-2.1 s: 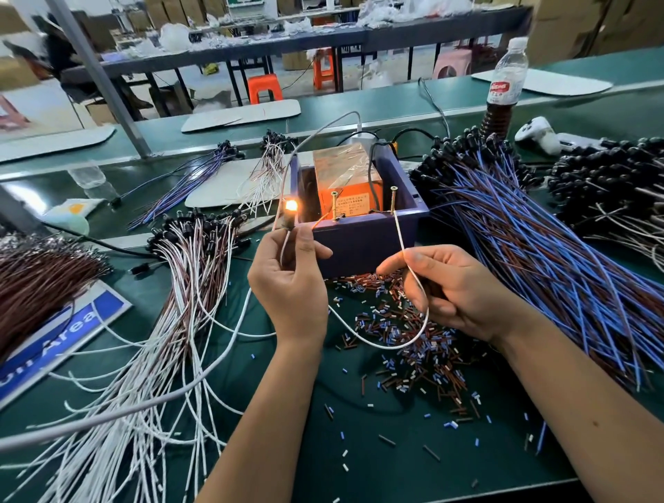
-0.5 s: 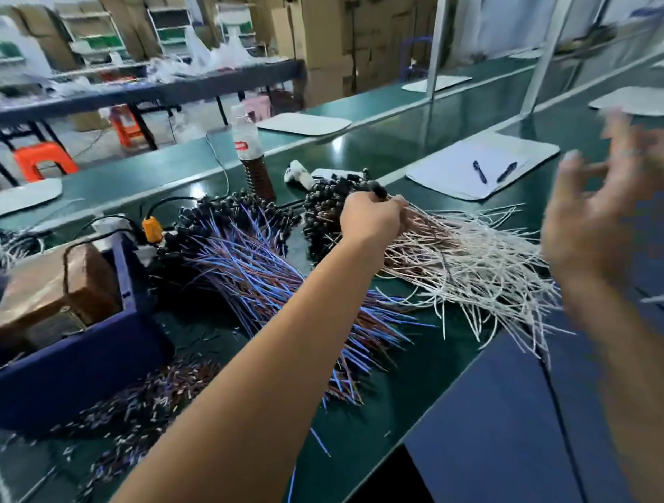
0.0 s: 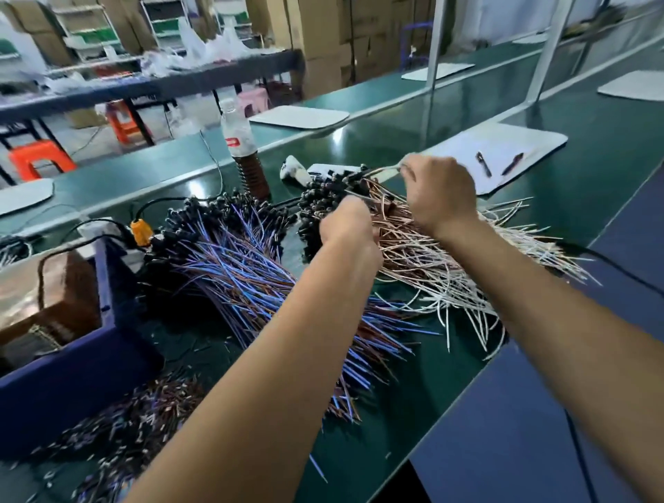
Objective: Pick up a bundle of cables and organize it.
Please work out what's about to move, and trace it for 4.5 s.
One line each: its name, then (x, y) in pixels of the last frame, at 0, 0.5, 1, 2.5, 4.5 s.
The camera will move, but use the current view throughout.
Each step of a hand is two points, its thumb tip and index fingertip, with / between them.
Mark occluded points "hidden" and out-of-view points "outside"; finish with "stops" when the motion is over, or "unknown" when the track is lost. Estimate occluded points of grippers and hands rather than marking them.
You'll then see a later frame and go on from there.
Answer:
bundle of white and brown cables: (425, 247) (418, 245) (402, 240) (49, 375) (49, 375)
left hand: (361, 213)/(365, 211) (345, 218)/(342, 219) (340, 228)/(341, 230) outside outside
right hand: (406, 170)/(405, 178) (361, 212)/(385, 185) (383, 177)/(379, 169) outside outside

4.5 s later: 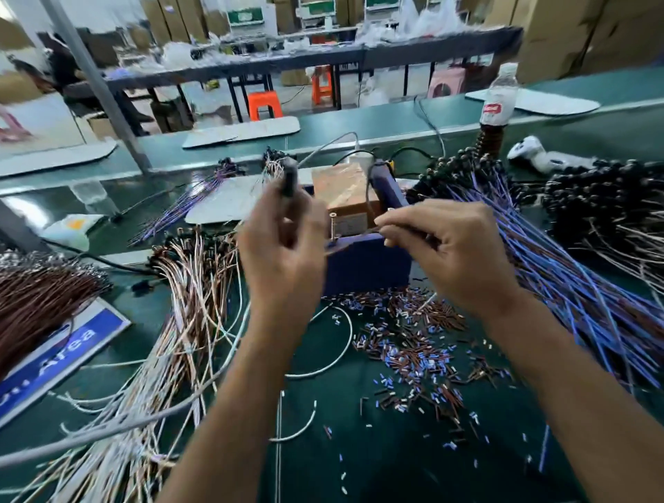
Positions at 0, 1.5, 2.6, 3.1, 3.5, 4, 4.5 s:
white and brown lamp cable: (358, 234) (385, 284) (396, 397) (390, 405) (382, 389) (368, 359) (362, 365)
left hand: (314, 195)/(311, 213) (357, 295)/(359, 308) (367, 276)/(373, 283) (382, 281)/(384, 296) (350, 270)/(350, 278) (331, 261)/(349, 245) (317, 257)/(335, 257)
right hand: (386, 224)/(384, 219) (408, 258)/(406, 266) (411, 299)/(432, 342) (405, 317)/(434, 357) (420, 301)/(441, 337) (422, 246)/(411, 276) (405, 263)/(398, 292)

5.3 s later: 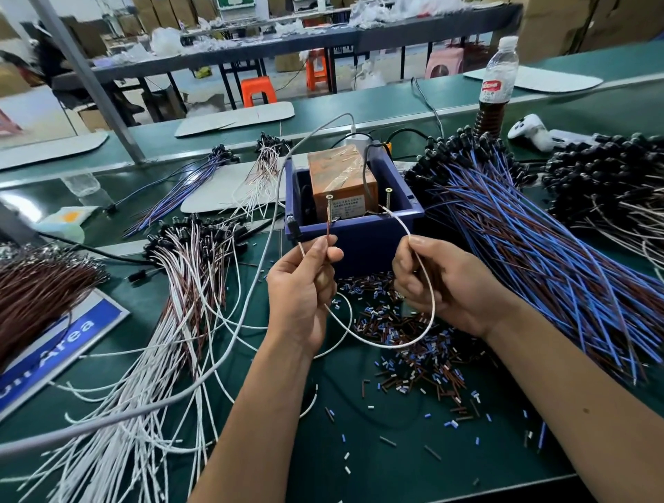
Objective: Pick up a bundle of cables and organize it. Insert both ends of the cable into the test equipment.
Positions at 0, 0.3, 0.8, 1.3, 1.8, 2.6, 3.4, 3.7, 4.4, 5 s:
white and brown lamp cable: (365, 341) (365, 330) (366, 336) (366, 337) (368, 338) (650, 284) hidden hidden hidden hidden
bundle of white and brown cables: (617, 192) (617, 192) (617, 192) (617, 192) (617, 192) (617, 192) outside outside outside outside
left hand: (324, 245)/(335, 241) (325, 245)/(337, 241) (323, 241)/(336, 239) (326, 242)/(338, 240) (328, 241)/(338, 239) (560, 142)/(598, 175) outside (659, 206)/(643, 215) (633, 181)/(630, 175) (639, 165)/(640, 158)
right hand: (405, 244)/(406, 270) (420, 234)/(421, 260) (409, 243)/(412, 272) (409, 244)/(412, 273) (410, 244)/(411, 274) outside outside (617, 242)/outside outside outside

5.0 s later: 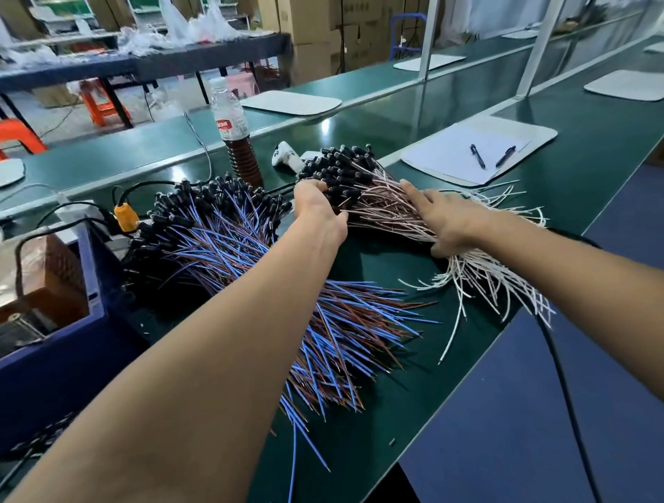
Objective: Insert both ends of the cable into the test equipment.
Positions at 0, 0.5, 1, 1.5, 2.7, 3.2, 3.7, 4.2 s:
white and brown lamp cable: hidden hidden hidden outside outside outside (177, 413) (165, 405)
bundle of white and brown cables: (425, 220) (414, 216) (82, 358) stops
left hand: (333, 189)/(333, 182) (331, 202)/(324, 201) (79, 386)/(72, 399) outside unknown
right hand: (434, 253)/(404, 177) (378, 195)/(413, 153) (108, 317)/(120, 328) outside outside outside (93, 396)/(89, 404) (90, 388)/(88, 396)

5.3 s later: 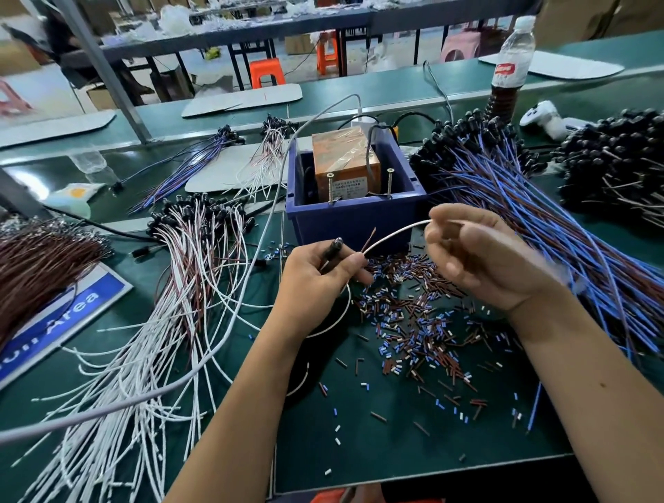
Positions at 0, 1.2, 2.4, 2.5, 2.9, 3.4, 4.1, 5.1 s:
white and brown lamp cable: (394, 233) (374, 341) (361, 328) (362, 327) (363, 329) (366, 318) (374, 300) (376, 300)
left hand: (358, 254)/(363, 268) (343, 239)/(365, 237) (319, 219)/(322, 231) (319, 218)/(322, 230) (319, 218)/(322, 232) (319, 219)/(320, 226) (309, 212)/(312, 198) (312, 215)/(322, 203)
right hand: (459, 228)/(430, 218) (415, 262)/(431, 298) (399, 253)/(417, 287) (402, 252)/(417, 288) (402, 253)/(418, 290) (420, 230)/(393, 212) (429, 200)/(415, 213) (423, 207)/(407, 183)

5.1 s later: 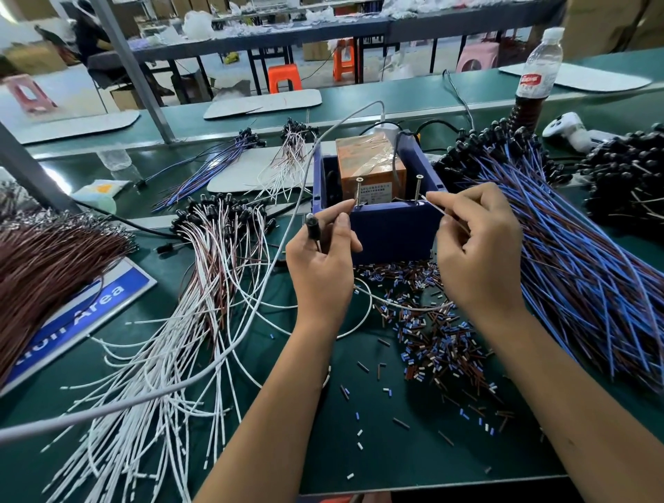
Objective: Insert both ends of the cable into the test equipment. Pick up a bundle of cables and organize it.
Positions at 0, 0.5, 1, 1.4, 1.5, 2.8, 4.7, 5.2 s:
white and brown lamp cable: (399, 306) (397, 314) (390, 327) (389, 327) (389, 327) (388, 328) (282, 155) hidden
left hand: (339, 219)/(349, 207) (349, 218)/(356, 196) (340, 218)/(348, 203) (337, 218)/(347, 210) (337, 218)/(347, 210) (332, 221)/(347, 213) (198, 213)/(176, 209) (193, 207)/(190, 209)
right hand: (451, 215)/(435, 190) (440, 200)/(429, 192) (439, 197)/(424, 193) (436, 199)/(428, 200) (437, 198)/(428, 199) (442, 206)/(433, 208) (276, 116)/(277, 120) (221, 163)/(231, 169)

